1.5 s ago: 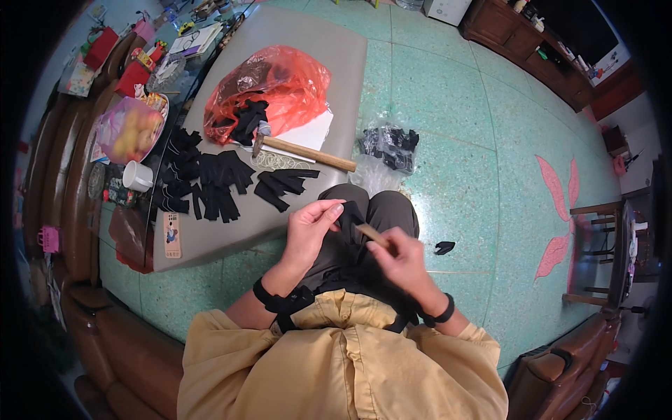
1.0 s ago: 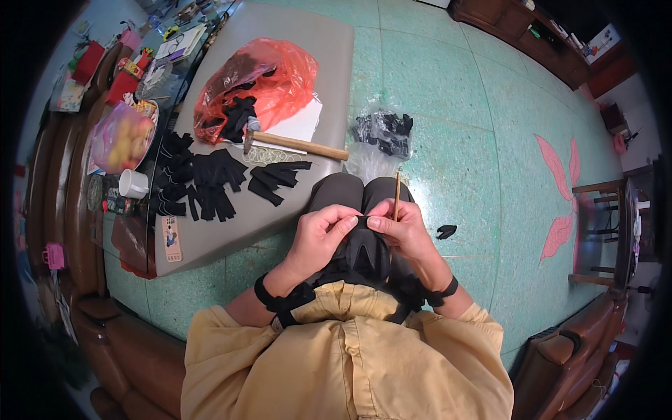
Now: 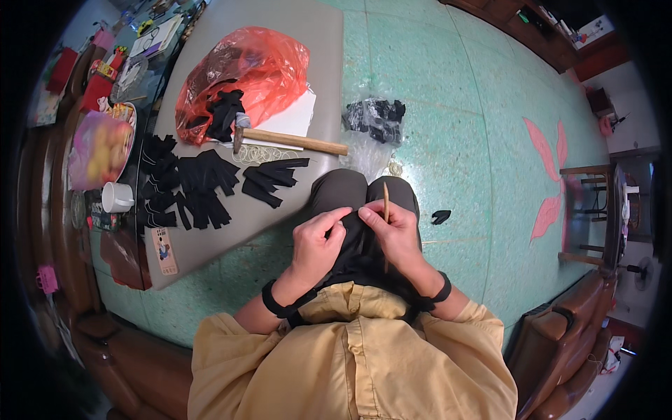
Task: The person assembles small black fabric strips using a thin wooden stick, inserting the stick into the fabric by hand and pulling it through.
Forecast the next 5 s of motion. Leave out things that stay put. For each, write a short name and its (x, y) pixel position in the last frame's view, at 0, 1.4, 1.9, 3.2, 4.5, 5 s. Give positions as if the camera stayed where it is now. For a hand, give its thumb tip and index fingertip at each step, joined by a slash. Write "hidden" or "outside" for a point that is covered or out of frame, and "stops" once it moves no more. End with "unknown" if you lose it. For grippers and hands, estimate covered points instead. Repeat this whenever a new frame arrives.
black fabric piece: (355, 233) (383, 240) (385, 246) (380, 209) (387, 207) (367, 199)
thin wooden stick: (386, 222) (423, 220) hidden (414, 224) (429, 191) (399, 183)
left hand: (338, 225)/(346, 211) (373, 231)/(378, 221) (378, 231)/(384, 222) (375, 218)/(373, 198) (360, 207)/(364, 200) (360, 206)/(359, 202)
right hand: (362, 211)/(362, 214) (398, 220)/(394, 215) (396, 225)/(394, 219) (392, 222)/(396, 211) (403, 192)/(400, 189) (378, 204)/(379, 202)

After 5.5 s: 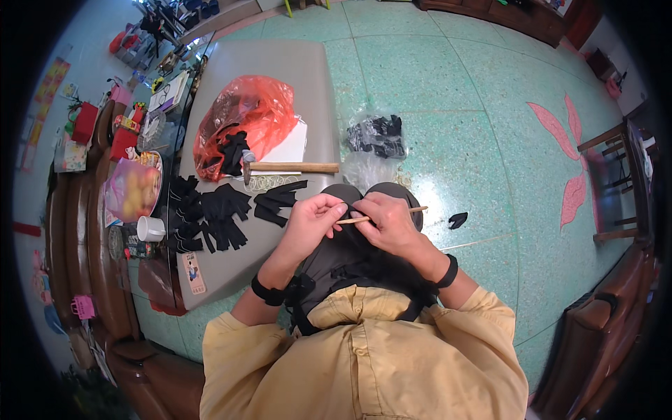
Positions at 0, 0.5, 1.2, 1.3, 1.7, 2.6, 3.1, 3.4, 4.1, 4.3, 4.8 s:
black fabric piece: (350, 215) (351, 223) (368, 249) (368, 252) (372, 267) (370, 265) (369, 250) (365, 242) (366, 234) (369, 226) (366, 228)
thin wooden stick: (382, 215) (406, 220) (416, 245) (416, 247) (411, 264) (423, 258) (418, 242) (416, 236) hidden hidden hidden
left hand: (343, 207)/(345, 207) (330, 208)/(333, 202) (355, 244)/(357, 231) (358, 249)/(360, 236) (363, 263)/(365, 256) (355, 259)/(358, 257) (350, 242)/(357, 240) (343, 238)/(350, 234) (342, 229)/(343, 225) stops
right hand: (360, 217)/(358, 207) (385, 222)/(381, 213) (388, 248)/(386, 239) (384, 253)/(383, 245) (383, 266)/(385, 260) (394, 263)/(386, 260) (391, 247)/(387, 242) (391, 239)/(386, 232) (386, 230)/(390, 217) (387, 230)/(393, 218) (385, 226)/(392, 223)

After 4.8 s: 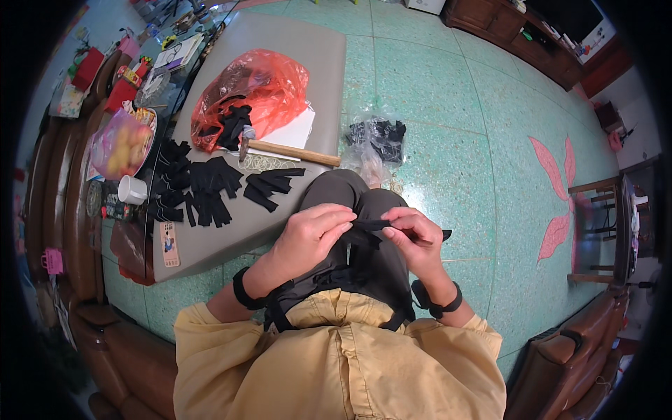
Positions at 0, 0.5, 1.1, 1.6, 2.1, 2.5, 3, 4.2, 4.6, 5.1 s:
black fabric piece: (366, 229) (360, 227) (355, 228) (357, 229) (353, 232) (354, 230) (358, 229) (344, 219) (354, 213) (352, 209)
thin wooden stick: hidden (414, 244) (401, 232) (400, 233) hidden hidden hidden (382, 230) (401, 211) (385, 214)
left hand: (345, 223)/(348, 217) (344, 221)/(348, 214) (348, 227)/(354, 222) (351, 232)/(352, 224) (355, 230)/(354, 223) (349, 234)/(354, 225) (350, 230)/(357, 220) (343, 205)/(340, 196) (341, 219)/(338, 222) (337, 208)/(337, 206)
right hand: (385, 230)/(393, 228) (375, 230)/(383, 231) (368, 227)/(375, 232) (366, 232)/(374, 234) (367, 233)/(377, 238) (366, 237)/(374, 237) (366, 237)/(377, 239) (362, 238)/(367, 237) (372, 216)/(368, 215) (356, 216)/(356, 210)

